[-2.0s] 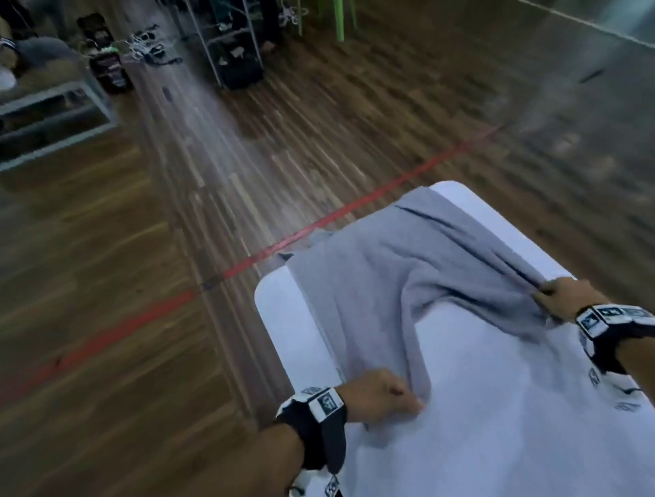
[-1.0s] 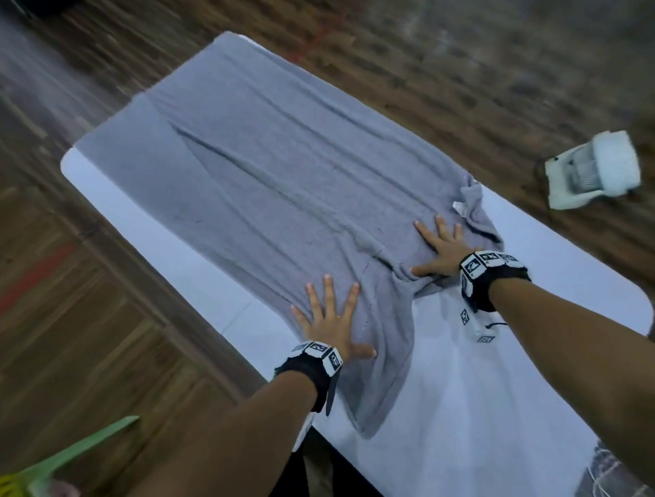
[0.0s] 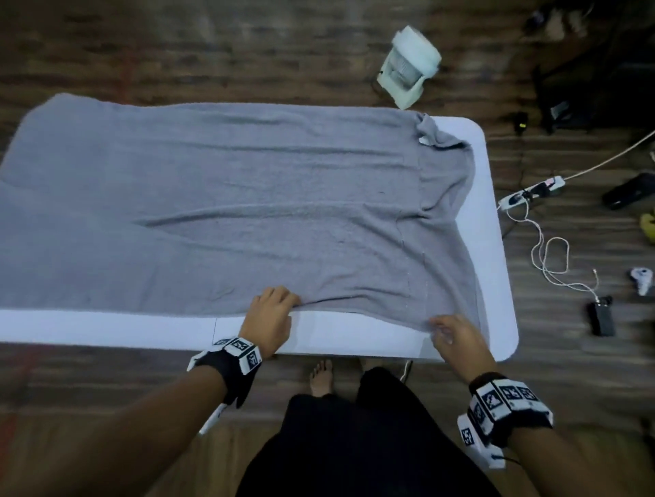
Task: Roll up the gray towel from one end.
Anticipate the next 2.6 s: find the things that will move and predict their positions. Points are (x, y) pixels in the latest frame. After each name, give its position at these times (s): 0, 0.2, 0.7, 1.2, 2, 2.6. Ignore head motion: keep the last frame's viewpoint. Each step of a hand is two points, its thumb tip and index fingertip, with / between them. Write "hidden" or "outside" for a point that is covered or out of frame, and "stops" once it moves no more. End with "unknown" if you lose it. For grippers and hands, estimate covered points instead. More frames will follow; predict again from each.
gray towel: (235, 210) (236, 215) (243, 212) (251, 224) (230, 234) (177, 233)
left hand: (284, 325)/(295, 310) (295, 335)/(304, 318) (290, 326)/(301, 317) (301, 338)/(304, 334) (161, 357)/(173, 346) (133, 370)/(150, 363)
right hand: (436, 340)/(430, 327) (435, 350)/(430, 332) (441, 335)/(433, 329) (441, 369)/(436, 363) (235, 357)/(232, 353) (188, 360)/(184, 358)

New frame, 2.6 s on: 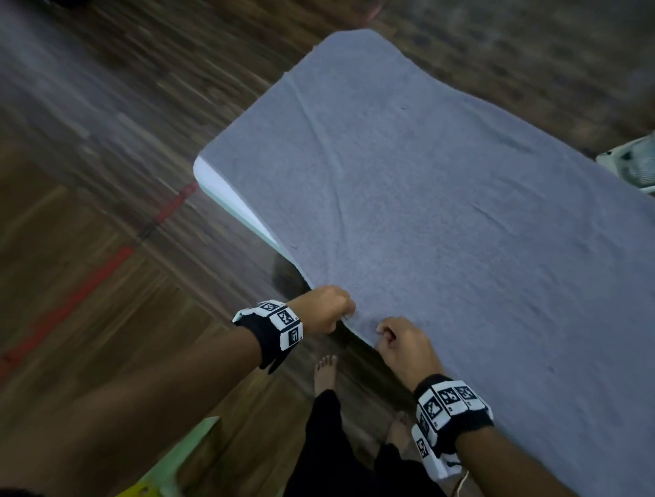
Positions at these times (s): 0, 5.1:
gray towel: (450, 225) (511, 234)

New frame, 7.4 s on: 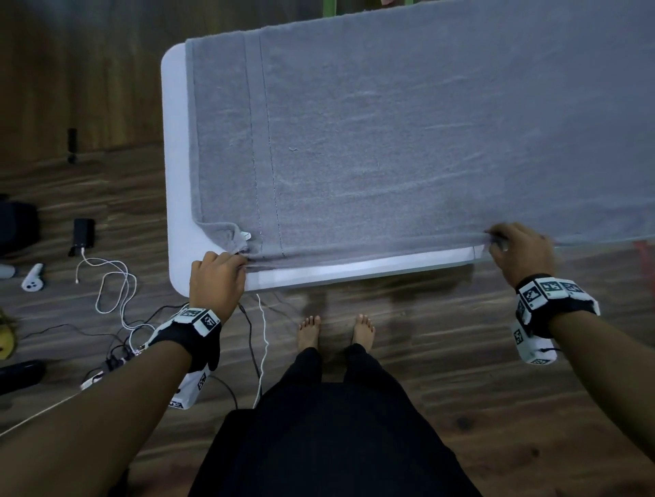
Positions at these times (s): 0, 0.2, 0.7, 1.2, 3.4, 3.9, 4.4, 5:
gray towel: (440, 133) (438, 135) (433, 147) (366, 144) stops
left hand: (238, 272)/(240, 270) (239, 286)/(236, 288) (233, 316)/(234, 318) (322, 336)/(327, 338) unknown
right hand: (496, 246)/(493, 235) (502, 258)/(500, 250) (498, 282)/(495, 276) (470, 350)/(463, 343) unknown

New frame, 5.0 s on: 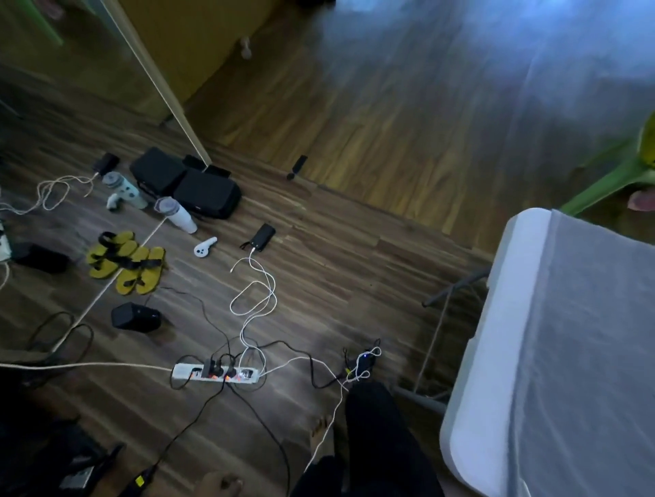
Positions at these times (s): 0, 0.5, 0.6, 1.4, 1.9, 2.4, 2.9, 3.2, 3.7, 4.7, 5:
gray towel: (596, 359) (596, 359) (596, 359) (596, 359) (596, 359) outside outside outside outside outside outside

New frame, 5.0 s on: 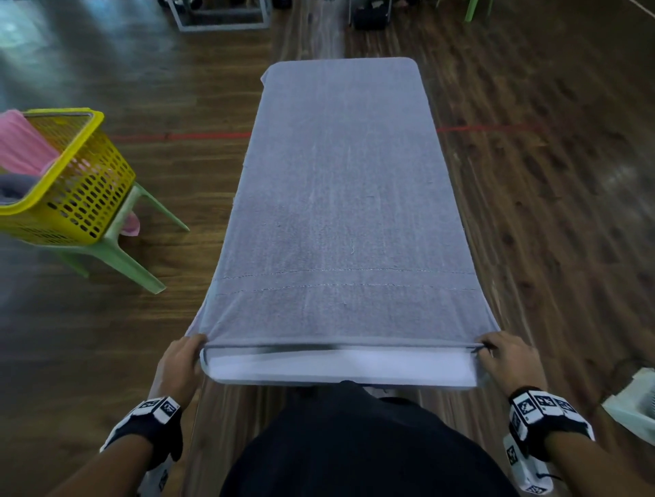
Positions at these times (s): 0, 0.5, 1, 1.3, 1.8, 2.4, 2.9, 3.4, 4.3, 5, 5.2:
gray towel: (343, 195) (344, 205) (344, 213) (345, 210) (344, 203) (344, 205) (347, 191) (345, 189) (344, 190) (343, 185) (345, 183)
left hand: (208, 355)/(209, 349) (196, 379)/(205, 366) (197, 381)/(206, 371) (204, 371)/(204, 379) (228, 377)/(233, 364) (216, 359)/(220, 357) (225, 364)/(226, 354) (218, 355)/(223, 342) (223, 353)/(227, 347) (228, 340)/(231, 337) (226, 342)/(234, 326)
right hand: (485, 358)/(480, 349) (490, 384)/(486, 376) (492, 393)/(489, 386) (498, 380)/(492, 381) (469, 373)/(470, 367) (483, 366)/(478, 362) (456, 358)/(459, 362) (475, 354)/(467, 345) (469, 354)/(464, 352) (463, 334)/(457, 330) (464, 329)/(463, 323)

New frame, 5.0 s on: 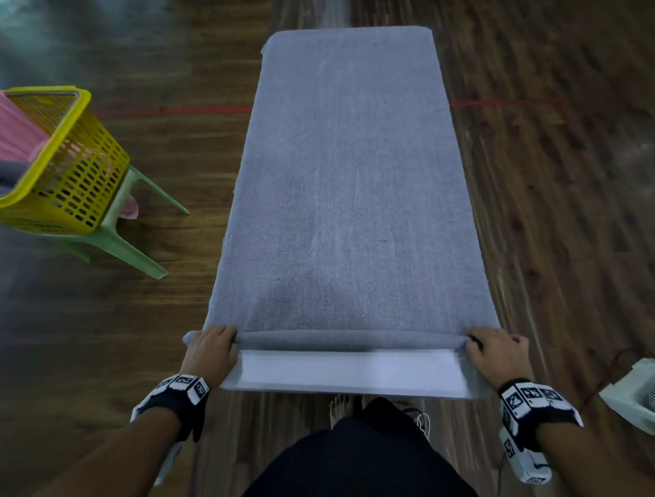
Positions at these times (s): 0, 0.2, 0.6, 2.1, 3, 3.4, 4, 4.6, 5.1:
gray towel: (350, 184) (352, 183) (351, 185) (349, 183) (350, 213) (349, 210) (353, 197) stops
left hand: (230, 349)/(233, 345) (229, 351)/(237, 334) (227, 349)/(236, 329) (239, 350)/(246, 330) (239, 379)/(246, 367) (243, 381)/(245, 359) (240, 348)/(245, 331) (252, 355)/(255, 331) (257, 345)/(261, 330)
right hand: (472, 345)/(466, 339) (473, 339)/(472, 333) (476, 352)/(466, 332) (463, 341)/(460, 324) (471, 377)/(464, 364) (466, 377)/(457, 349) (467, 323)/(458, 306) (458, 332)/(455, 310) (461, 323)/(452, 304)

